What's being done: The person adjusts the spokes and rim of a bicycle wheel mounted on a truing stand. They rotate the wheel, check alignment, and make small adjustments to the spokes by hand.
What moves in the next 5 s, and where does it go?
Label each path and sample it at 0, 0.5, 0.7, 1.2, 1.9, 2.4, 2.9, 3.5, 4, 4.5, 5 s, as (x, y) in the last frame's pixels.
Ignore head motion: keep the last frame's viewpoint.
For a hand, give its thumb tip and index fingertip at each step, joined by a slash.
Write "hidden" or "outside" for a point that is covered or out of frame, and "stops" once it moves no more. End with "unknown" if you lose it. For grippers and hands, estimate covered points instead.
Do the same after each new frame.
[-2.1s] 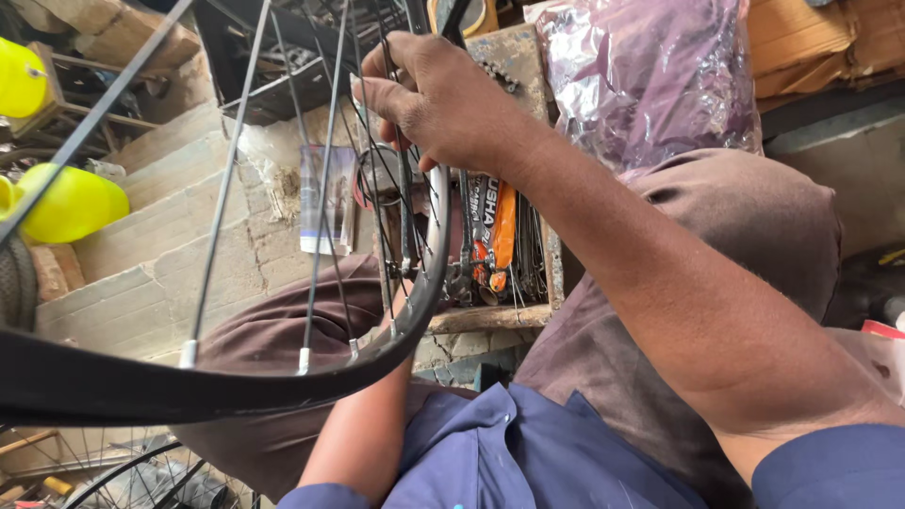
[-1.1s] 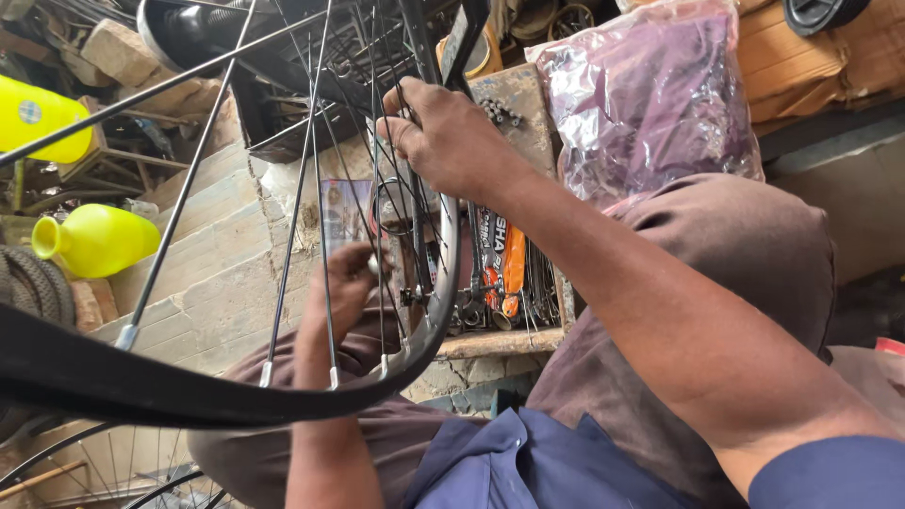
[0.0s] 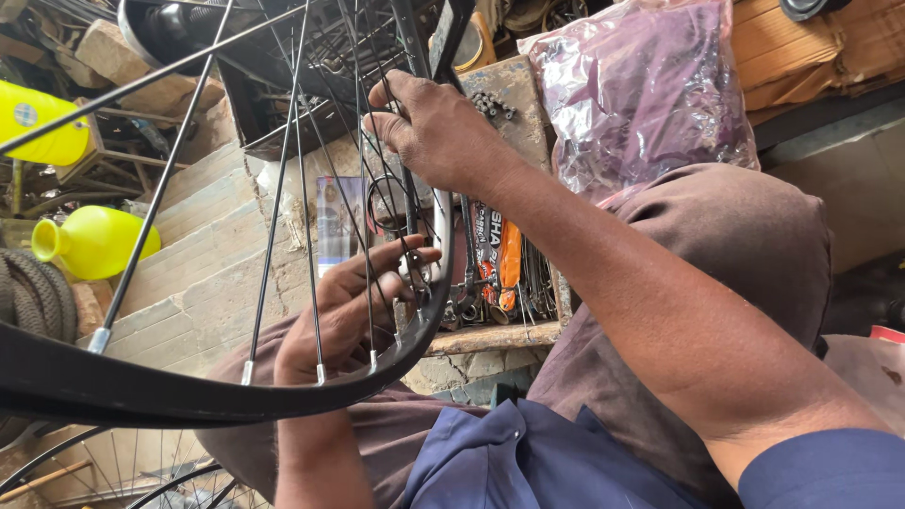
black spoked bicycle wheel: (276, 212) (277, 217) (271, 221) (253, 225) (231, 229) (239, 218) (230, 232) (192, 231) (225, 222) (235, 227) (188, 244)
round silver spoke wrench: (412, 270) (418, 276) (419, 265) (403, 277) (377, 295) (402, 255) hidden hidden (401, 235) (400, 262) (347, 320)
left hand: (405, 284)/(417, 244) (432, 277)/(433, 259) (443, 264)/(411, 256) (392, 218)/(407, 213) (381, 301)/(405, 276) (380, 221)/(402, 222) (407, 243)/(408, 209) (314, 229)/(313, 206) (381, 226)/(382, 210) (403, 259)/(404, 237) (315, 307)/(368, 275)
right hand: (368, 121)/(380, 106) (370, 122)/(382, 107) (364, 123)/(375, 118) (361, 127)/(374, 99) (358, 164)/(389, 156) (354, 138)/(387, 128) (356, 146)/(377, 94) (327, 161)/(360, 168) (309, 159)/(352, 178) (333, 132)/(376, 106) (297, 180)/(342, 188)

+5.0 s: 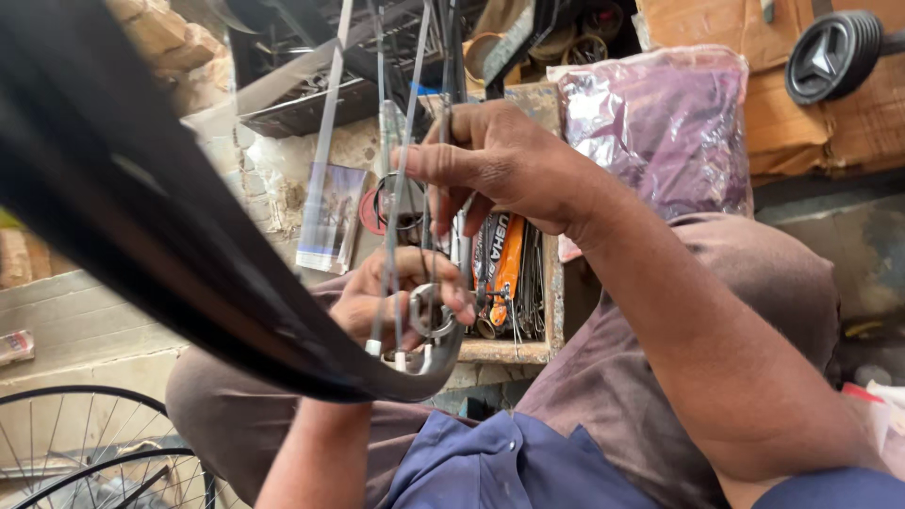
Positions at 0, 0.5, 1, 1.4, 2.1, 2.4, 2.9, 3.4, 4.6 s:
black spoked bicycle wheel: (283, 205) (307, 194) (294, 356) (394, 258) (455, 151) (448, 156) (451, 153) (446, 135) (463, 98)
round silver spoke wrench: (430, 310) (455, 249) (456, 263) hidden hidden hidden hidden hidden (434, 255)
left hand: (406, 292)/(452, 268) (427, 225)/(434, 217) (338, 466)/(313, 435) (343, 354)/(347, 352) (445, 333)/(432, 329) (468, 362)/(444, 323) (458, 352)/(436, 313) (459, 334)/(436, 341) (449, 355)/(434, 325)
right hand: (411, 160)/(436, 176) (470, 238)/(458, 221) (463, 261)/(456, 248) (443, 273)/(443, 249) (458, 264)/(452, 251) (454, 264)/(449, 248) (452, 267)/(447, 256) (452, 266)/(449, 255) (453, 272)/(437, 241)

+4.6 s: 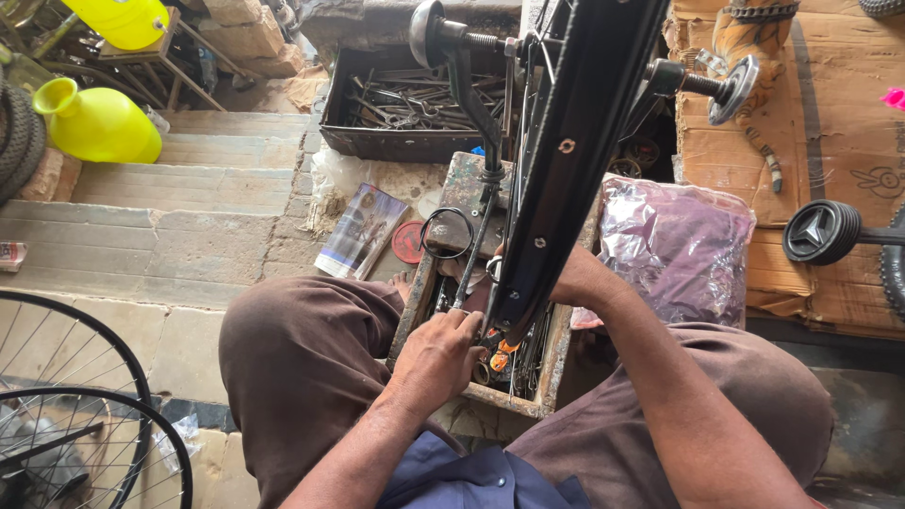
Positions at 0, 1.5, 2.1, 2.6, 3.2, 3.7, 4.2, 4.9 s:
round silver spoke wrench: (496, 267) (494, 268) (493, 269) (493, 271) (492, 270) (493, 271) (492, 271) (521, 269)
left hand: (482, 355)/(479, 325) (449, 333)/(465, 311) (454, 341)/(465, 306) (451, 339)/(466, 301) (450, 338)/(463, 302) (451, 334)/(465, 302) (482, 264)/(477, 251) (484, 261)/(502, 197)
right hand: (508, 285)/(501, 257) (506, 287)/(498, 256) (505, 282)/(497, 256) (505, 283)/(495, 259) (503, 284)/(494, 260) (502, 283)/(494, 263) (496, 279)/(496, 259) (514, 264)/(522, 250)

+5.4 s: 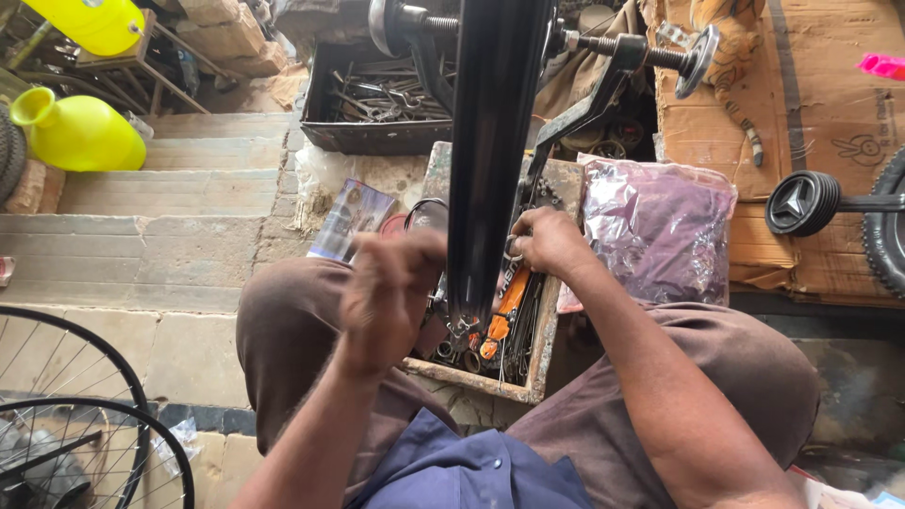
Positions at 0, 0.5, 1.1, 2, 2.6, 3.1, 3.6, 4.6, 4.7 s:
black spoked bicycle wheel: (491, 148) (490, 157) (492, 157) (481, 155) (427, 154) (423, 159) (417, 160) (394, 148) (392, 151)
round silver spoke wrench: (512, 249) (509, 250) (508, 249) (507, 248) (508, 246) (490, 257) (487, 256) hidden hidden
left hand: (382, 242)/(456, 242) (458, 302)/(464, 280) (465, 297)/(467, 275) (471, 296)/(455, 280) (203, 286)/(206, 262) (214, 375)/(212, 357) (478, 228)/(479, 206) (504, 273)/(484, 263) (498, 271)/(476, 258)
right hand: (515, 244)/(516, 241) (513, 244)/(513, 239) (514, 242)/(514, 233) (515, 243)/(513, 236) (513, 243)/(511, 234) (496, 256)/(493, 237) (499, 251)/(497, 236) (498, 203)/(505, 164) (502, 205)/(510, 163)

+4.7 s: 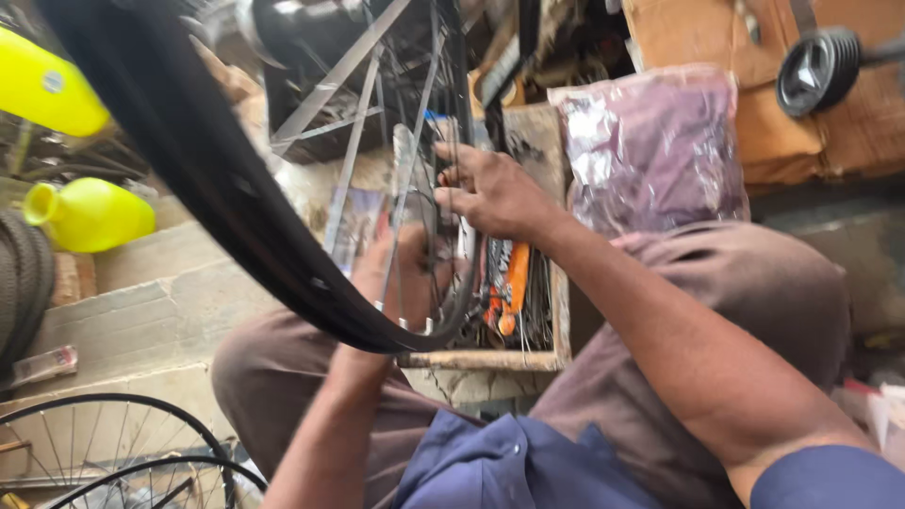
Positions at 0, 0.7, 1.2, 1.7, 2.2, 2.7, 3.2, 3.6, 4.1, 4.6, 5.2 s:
black spoked bicycle wheel: (297, 177) (309, 172) (331, 175) (331, 174) (334, 176) (336, 180) (327, 181) (309, 175) (304, 177) (306, 178) (327, 179)
round silver spoke wrench: hidden (446, 262) (448, 271) (447, 277) (453, 273) (454, 271) (423, 281) (386, 294) (452, 263) (431, 250) (447, 276)
left hand: (454, 268)/(429, 260) (445, 255)/(443, 238) (438, 279)/(438, 231) (440, 269)/(454, 253) (449, 269)/(450, 246) (443, 274)/(452, 253) (468, 283)/(450, 266) (369, 288)/(411, 269) (464, 268)/(453, 252) (417, 255)/(425, 238) (440, 270)/(450, 255)
right hand: (436, 197)/(437, 145) (449, 195)/(445, 146) (447, 201)/(447, 151) (445, 202)/(444, 152) (449, 199)/(446, 150) (446, 202)/(447, 150) (440, 201)/(441, 151) (452, 140)/(449, 189) (445, 199)/(476, 129) (439, 211)/(453, 158) (435, 222)/(454, 183)

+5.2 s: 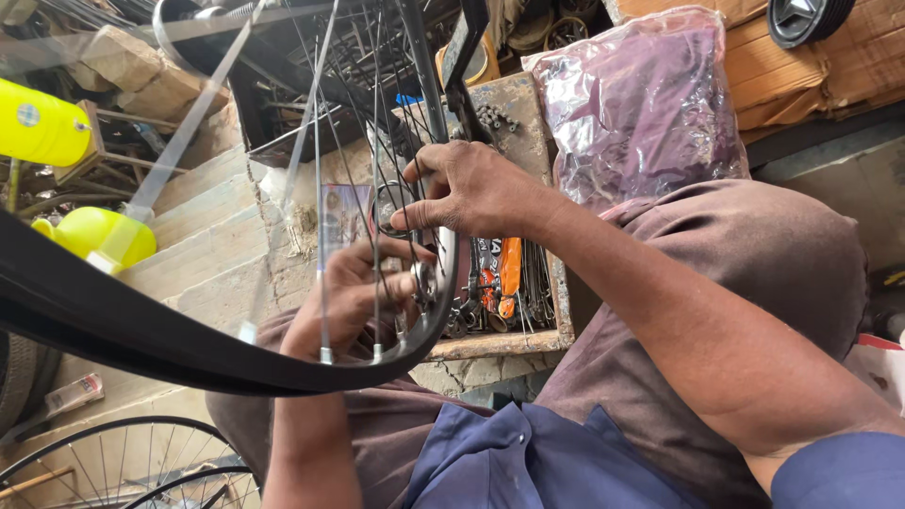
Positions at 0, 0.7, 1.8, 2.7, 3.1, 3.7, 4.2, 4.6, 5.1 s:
black spoked bicycle wheel: (276, 198) (246, 207) (268, 207) (275, 202) (247, 210) (252, 209) (266, 200) (264, 206) (261, 210)
round silver spoke wrench: (421, 281) (386, 317) hidden hidden (390, 308) (380, 316) (433, 266) (389, 260) (428, 271)
left hand: (412, 277)/(423, 258) (390, 302)/(413, 278) (404, 259)/(411, 237) (441, 267)/(433, 249) (383, 298)/(411, 279) (350, 310)/(394, 270) (432, 265)/(425, 244) (385, 255)/(387, 239) (415, 271)/(420, 247)
right hand: (398, 228)/(418, 180) (384, 190)/(395, 203) (405, 187)/(425, 198) (391, 199)/(407, 217) (374, 197)/(389, 219) (386, 151)/(404, 168) (388, 190)/(399, 143) (395, 186)/(401, 146) (407, 167)/(408, 130)

